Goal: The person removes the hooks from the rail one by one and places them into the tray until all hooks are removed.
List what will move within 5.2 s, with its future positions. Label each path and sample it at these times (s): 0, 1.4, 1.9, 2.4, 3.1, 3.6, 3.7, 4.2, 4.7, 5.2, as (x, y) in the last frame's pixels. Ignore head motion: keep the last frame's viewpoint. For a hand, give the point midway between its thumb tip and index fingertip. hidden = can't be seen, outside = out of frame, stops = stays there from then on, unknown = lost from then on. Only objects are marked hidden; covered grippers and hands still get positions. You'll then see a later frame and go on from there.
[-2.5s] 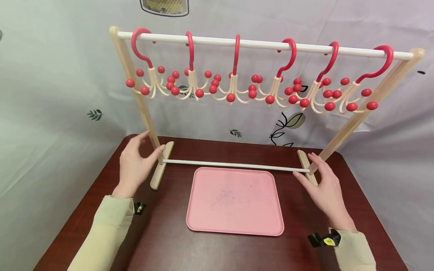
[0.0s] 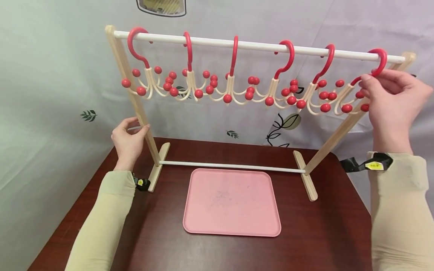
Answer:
red and cream multi-prong hook: (349, 87) (357, 86) (356, 95) (353, 102) (373, 88) (359, 91) (356, 93) (344, 106) (328, 124) (300, 146)
right hand: (370, 70) (387, 63) (387, 76) (386, 85) (401, 74) (379, 77) (374, 78) (360, 89) (342, 109) (311, 135)

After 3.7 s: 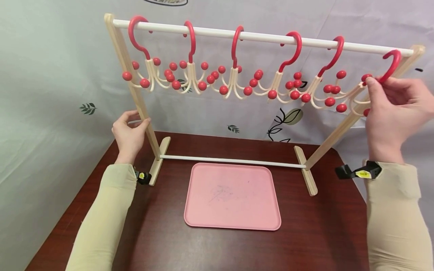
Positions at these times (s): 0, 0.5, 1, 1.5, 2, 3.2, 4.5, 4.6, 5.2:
red and cream multi-prong hook: (362, 87) (349, 101) (332, 120) (303, 141) (269, 154) (212, 172) stops
right hand: (381, 72) (366, 84) (347, 104) (314, 130) (276, 147) (211, 166) (220, 166) (225, 166) (262, 157)

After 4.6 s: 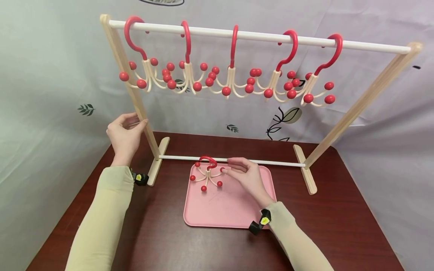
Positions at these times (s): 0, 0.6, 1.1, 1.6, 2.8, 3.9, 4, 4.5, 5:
red and cream multi-prong hook: (314, 78) (314, 78) (314, 78) (314, 78) (314, 78) (315, 77) (317, 76) (331, 72) (339, 82)
right hand: (224, 166) (261, 156) (300, 136) (338, 113) (332, 59) (335, 54) (336, 54) (356, 48) (368, 60)

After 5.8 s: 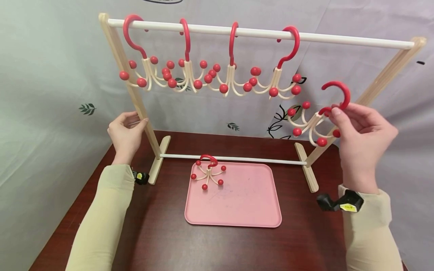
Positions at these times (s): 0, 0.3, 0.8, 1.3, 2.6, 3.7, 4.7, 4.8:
red and cream multi-prong hook: (317, 118) (297, 135) (270, 154) (250, 168) (233, 172) stops
right hand: (340, 106) (313, 125) (279, 146) (255, 162) (237, 167) (270, 134) (300, 61) (297, 55)

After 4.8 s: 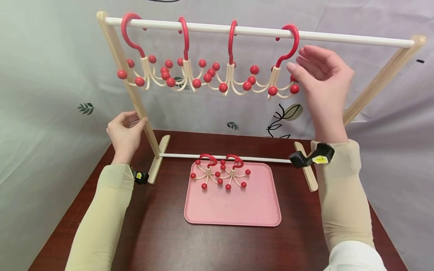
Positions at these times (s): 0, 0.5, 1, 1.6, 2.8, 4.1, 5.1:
red and cream multi-prong hook: (276, 71) (277, 70) (285, 65) (296, 74) (279, 139) (262, 172) (257, 173)
right hand: (296, 54) (289, 47) (299, 39) (315, 49) (290, 129) (265, 165) (263, 169)

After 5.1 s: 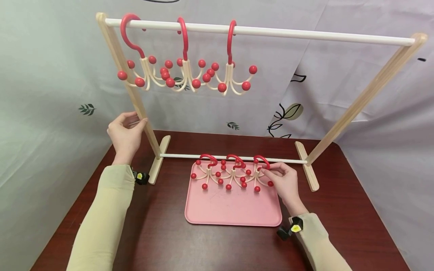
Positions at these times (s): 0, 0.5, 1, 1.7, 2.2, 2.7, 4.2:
right hand: (263, 169) (266, 163) (268, 149) (263, 124) (261, 107) (254, 91) (225, 45)

